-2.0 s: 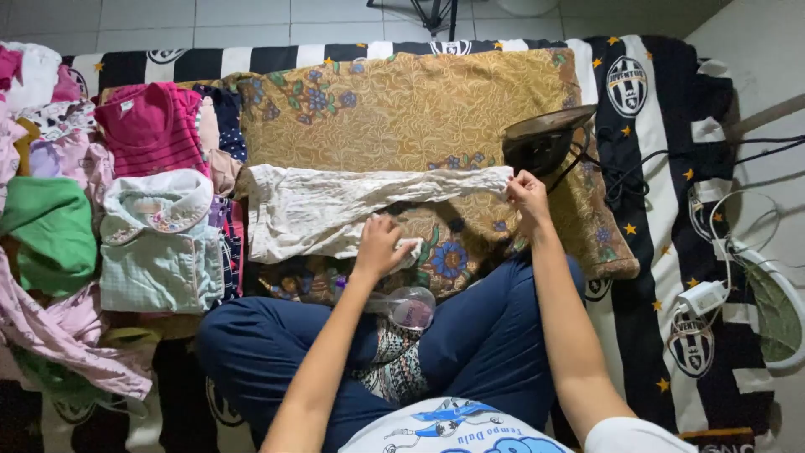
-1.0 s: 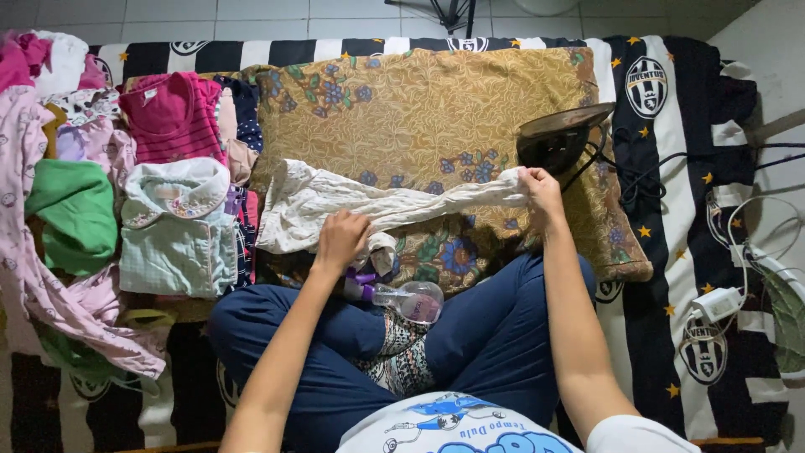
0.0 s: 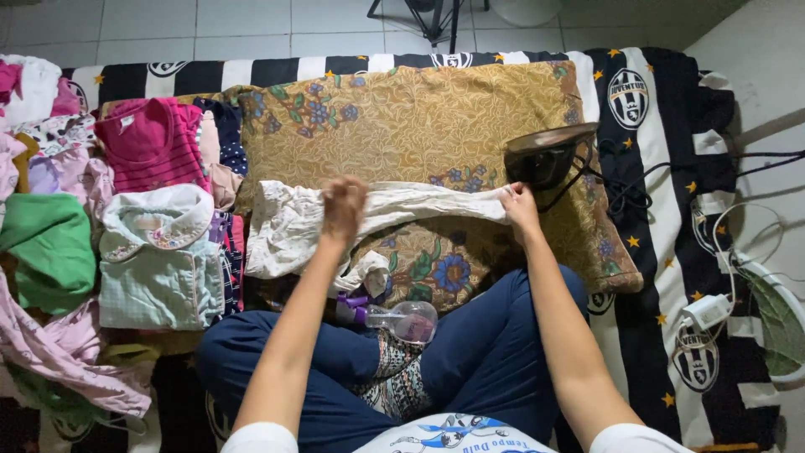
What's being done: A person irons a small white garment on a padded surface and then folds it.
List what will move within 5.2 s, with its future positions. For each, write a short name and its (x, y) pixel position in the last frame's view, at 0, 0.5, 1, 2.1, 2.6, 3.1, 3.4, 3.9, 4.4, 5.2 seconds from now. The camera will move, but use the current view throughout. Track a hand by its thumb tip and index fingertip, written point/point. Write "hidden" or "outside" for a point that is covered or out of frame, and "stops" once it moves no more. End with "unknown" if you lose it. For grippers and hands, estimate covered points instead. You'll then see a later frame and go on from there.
small white patterned pants: (365, 209) (344, 213) (345, 208) (353, 212) stops
clear spray bottle with purple nozzle: (402, 320) (402, 320) (402, 320) (402, 320) (402, 320) (402, 320) (380, 314) (419, 289) (490, 223) (460, 271)
left hand: (374, 198)/(367, 190) (382, 240)/(382, 233) (399, 222)/(388, 192) (423, 225)/(421, 223) (432, 214)/(434, 212) (425, 222)/(440, 205) (305, 212)/(287, 197) (279, 214)/(247, 201) (277, 216)/(258, 207) (273, 220)/(258, 210)
right hand: (501, 190)/(508, 188) (486, 195)/(506, 180) (479, 198)/(495, 182) (471, 214)/(476, 201) (502, 192)/(506, 182) (482, 204)/(500, 188) (368, 336)/(369, 300) (394, 285)/(400, 247) (446, 236)/(446, 210) (415, 292)/(411, 274)

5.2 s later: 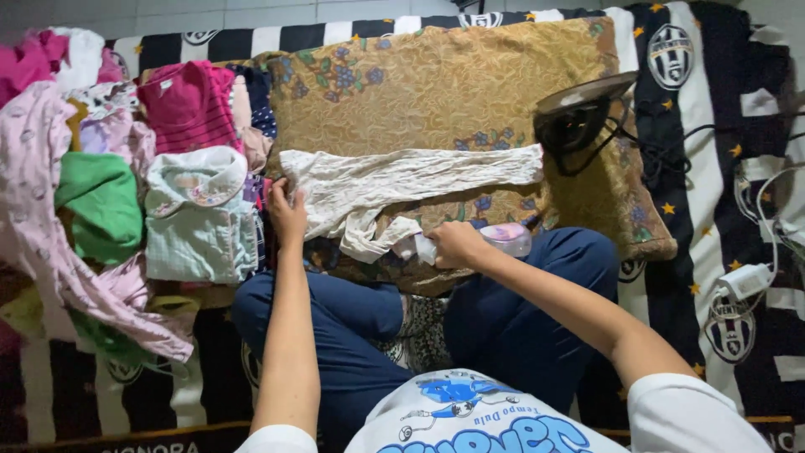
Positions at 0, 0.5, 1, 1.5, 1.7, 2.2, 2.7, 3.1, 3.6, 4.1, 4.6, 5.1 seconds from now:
clear spray bottle with purple nozzle: (484, 242) (440, 285) (450, 283) stops
left hand: (300, 190)/(285, 179) (379, 210)/(376, 198) (429, 198)/(439, 186) (422, 196)/(422, 189) (416, 205)/(418, 196) (437, 176)/(439, 168) (464, 189)/(476, 166) (471, 194)/(478, 160) (471, 195)/(477, 155) (474, 157)/(467, 148) (466, 168)/(460, 154) (459, 161)/(446, 151)
right hand: (438, 261)/(434, 243) (427, 284)/(413, 252) (523, 179)/(528, 179) (529, 171)/(534, 170) (520, 171)/(525, 175) (525, 182)/(533, 153) (521, 195)/(530, 162) (506, 177)/(506, 169) (498, 191)/(489, 163) (497, 192)/(488, 162) (493, 193)/(503, 159) (559, 164)/(571, 197)

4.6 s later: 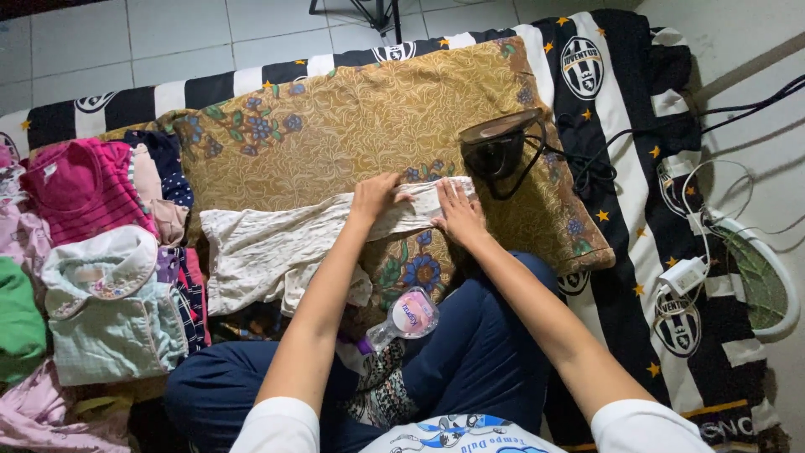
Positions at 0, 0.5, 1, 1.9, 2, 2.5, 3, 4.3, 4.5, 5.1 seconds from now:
small white patterned pants: (314, 233) (318, 225) (308, 232) (295, 243) (297, 239) (303, 241) (298, 242) (297, 238) (297, 235) (313, 231)
black and silver electric iron: (496, 146) (496, 146) (464, 167) (438, 200) (442, 203) (428, 206) (392, 221) (372, 213) (358, 213) (441, 208)
left hand: (402, 197)/(394, 184) (394, 192)/(379, 184) (367, 197)/(357, 192) (343, 196)/(337, 193) (357, 217)/(349, 201) (332, 265)/(327, 260) (310, 270)/(308, 277) (215, 212)/(205, 217) (208, 207)/(198, 216) (231, 245)/(201, 248)
right hand: (432, 220)/(437, 184) (488, 187)/(508, 213) (462, 180)/(483, 164) (428, 200)/(442, 182) (431, 209)/(443, 192) (417, 208)/(431, 190) (384, 225)/(396, 208) (365, 216)/(382, 199) (345, 216)/(365, 201) (435, 223)/(447, 198)

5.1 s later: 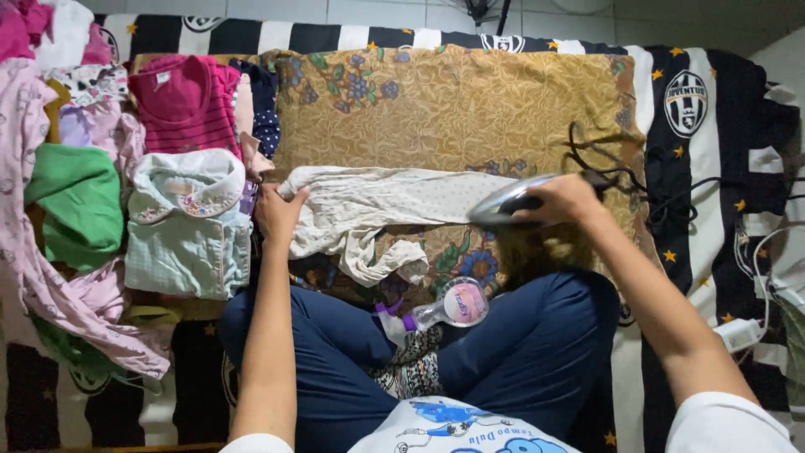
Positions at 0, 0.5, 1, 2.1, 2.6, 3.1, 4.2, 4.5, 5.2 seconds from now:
small white patterned pants: (384, 199) (368, 201) (350, 215) (356, 211) (357, 213) (377, 199) (380, 194) (401, 155) (390, 154)
black and silver electric iron: (528, 205) (433, 198) (372, 192) (338, 174) (361, 186) (509, 188) (604, 162) stops
left hand: (305, 192)/(277, 188) (282, 167)/(253, 158) (278, 165)/(274, 165) (278, 179)/(275, 162) (279, 171)/(277, 161) (284, 180)/(277, 166) (286, 171)/(269, 149) (311, 129)/(285, 109) (307, 196)/(296, 169)
right hand: (514, 219)/(530, 197) (423, 206)/(432, 186) (369, 197)/(379, 179) (337, 180)/(350, 163) (359, 198)/(371, 182) (495, 186)/(517, 178) (541, 175)/(536, 166) (543, 122)/(544, 112) (501, 164)/(497, 156)

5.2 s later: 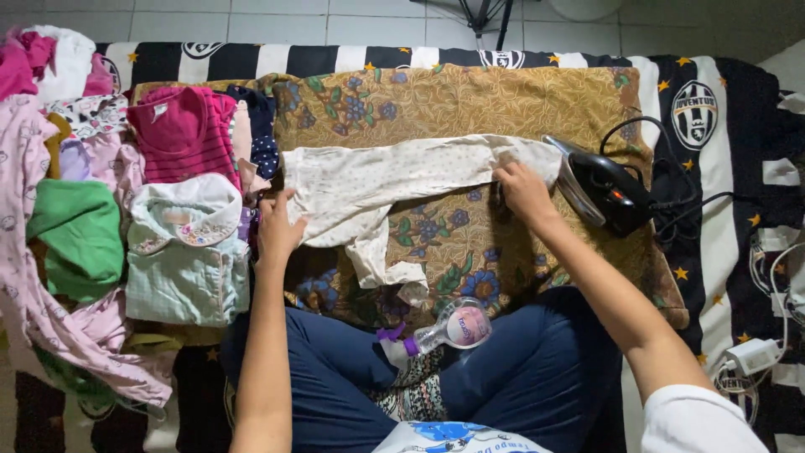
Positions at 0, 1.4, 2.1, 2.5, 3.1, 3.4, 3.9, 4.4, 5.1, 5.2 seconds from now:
small white patterned pants: (387, 176) (396, 174) (393, 164) (391, 166) (365, 201) (366, 204) (371, 196) (376, 199) (389, 171) (395, 171)
black and silver electric iron: (604, 191) (604, 191) (584, 184) (589, 142) (353, 177) (343, 162) (340, 157) (348, 160) (580, 173) (604, 185)
left hand: (305, 220)/(293, 194) (384, 227)/(383, 227) (321, 186)/(287, 168) (308, 188)/(302, 186) (288, 170)/(289, 171) (284, 170)/(286, 171) (288, 173)/(286, 172) (285, 173)/(286, 174) (295, 180)/(293, 186) (306, 187)/(299, 210)
right hand: (502, 183)/(498, 175) (455, 180)/(451, 161) (588, 172)/(610, 158) (602, 150)/(631, 129) (369, 185)/(378, 166) (348, 165)/(364, 147) (341, 164)/(350, 143) (344, 168)/(355, 147) (568, 152)/(592, 150) (594, 160)/(622, 161)

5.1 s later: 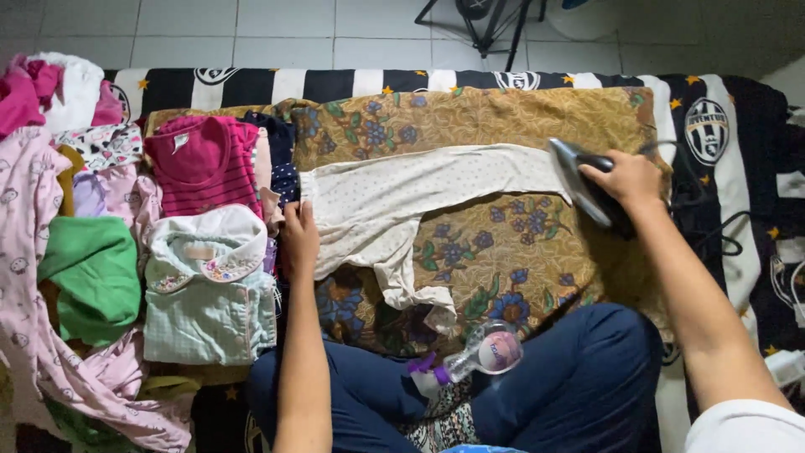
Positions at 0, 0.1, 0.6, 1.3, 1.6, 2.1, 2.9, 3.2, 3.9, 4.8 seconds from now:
small white patterned pants: (402, 191) (409, 191) (401, 196) (393, 180) (392, 190) (393, 209) (401, 207) (399, 212) (405, 211) (407, 226)
black and silver electric iron: (594, 187) (617, 198) (632, 202) stops
left hand: (308, 204)/(305, 209) (320, 210)/(312, 234) (361, 236)/(346, 236) (328, 157)/(309, 168) (312, 196)/(294, 188) (321, 248)/(308, 243) (313, 247)/(298, 239) (319, 251)/(301, 241) (304, 244)/(297, 247) (341, 256)/(338, 254)
right hand: (581, 167)/(603, 164) (606, 175)/(633, 174) (511, 199)/(505, 168) (469, 271)/(464, 245) (569, 238)/(562, 218) (551, 244)/(570, 231) (584, 226)/(587, 233) (554, 235)/(562, 218) (587, 237)/(589, 228) (580, 258)/(577, 250)

